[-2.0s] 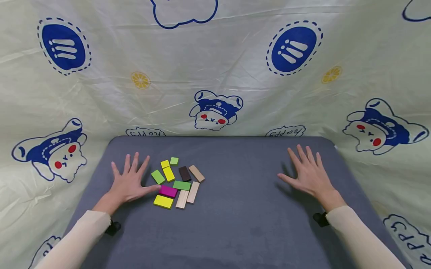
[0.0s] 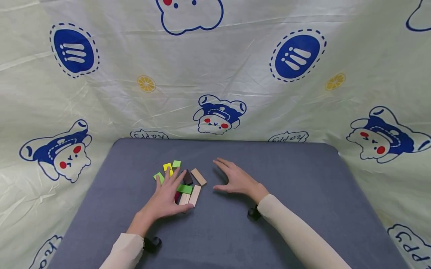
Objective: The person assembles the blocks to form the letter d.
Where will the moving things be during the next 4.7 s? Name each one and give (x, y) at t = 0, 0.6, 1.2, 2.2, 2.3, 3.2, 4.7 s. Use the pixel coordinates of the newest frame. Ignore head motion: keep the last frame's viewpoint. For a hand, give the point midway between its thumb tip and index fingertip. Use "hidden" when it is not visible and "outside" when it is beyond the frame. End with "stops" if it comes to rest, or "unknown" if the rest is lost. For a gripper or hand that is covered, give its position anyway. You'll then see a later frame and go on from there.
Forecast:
tan wooden block: (199, 177) (199, 177) (198, 176) (218, 181) (220, 181) (230, 184) (241, 180)
pale wooden block: (195, 196) (195, 196) (195, 196) (195, 196) (195, 196) (196, 195) (209, 197)
left hand: (198, 186) (199, 187) (196, 188) (201, 190) (203, 191) (207, 193) (218, 195)
right hand: (221, 173) (212, 176) (205, 175) (224, 178) (226, 179) (236, 182) (246, 178)

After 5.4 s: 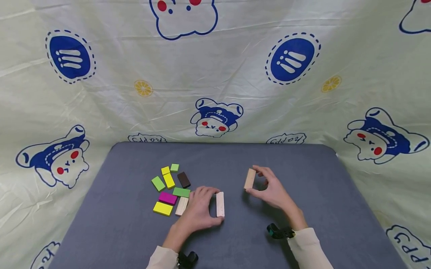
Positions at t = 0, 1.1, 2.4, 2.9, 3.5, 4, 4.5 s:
tan wooden block: (250, 179) (253, 179) (242, 187) (241, 189) stops
pale wooden block: (220, 205) (239, 214) (241, 213) (242, 213) hidden hidden (242, 214)
left hand: (230, 203) (248, 212) stops
right hand: (256, 178) (260, 178) (249, 185) stops

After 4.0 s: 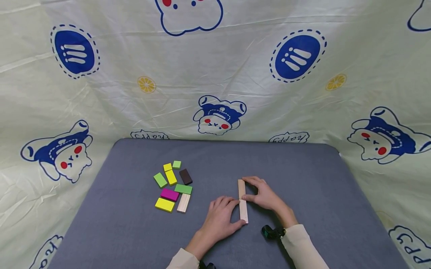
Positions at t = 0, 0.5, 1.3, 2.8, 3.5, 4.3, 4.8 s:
long green block: (183, 189) (183, 189) (183, 189) (183, 189) (183, 189) (194, 192) (199, 188)
right hand: (249, 185) (249, 186) (249, 189) (247, 195) stops

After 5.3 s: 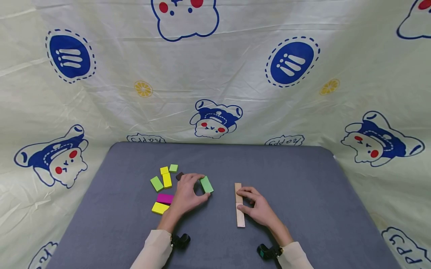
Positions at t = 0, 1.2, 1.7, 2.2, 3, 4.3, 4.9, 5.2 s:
long green block: (207, 185) (230, 175) (232, 172) (236, 173) (237, 176) stops
left hand: (215, 184) (236, 174) (239, 172) (242, 172) (243, 173) (243, 174) (238, 176) (225, 175)

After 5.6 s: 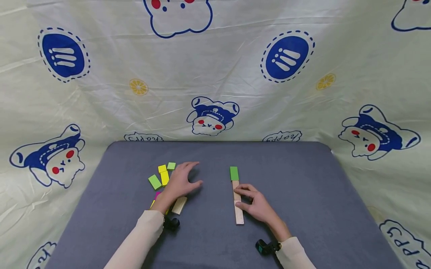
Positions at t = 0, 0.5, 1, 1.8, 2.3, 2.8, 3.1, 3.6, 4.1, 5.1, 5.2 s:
dark brown block: (181, 177) (181, 177) (182, 177) (185, 173) (189, 170) (199, 171) (206, 169) (215, 166) (221, 161) (230, 156) (230, 156)
left hand: (209, 171) (193, 173) (192, 176) (195, 172) (199, 169) (208, 169) (215, 169) (223, 165) (228, 161) (237, 156) (237, 155)

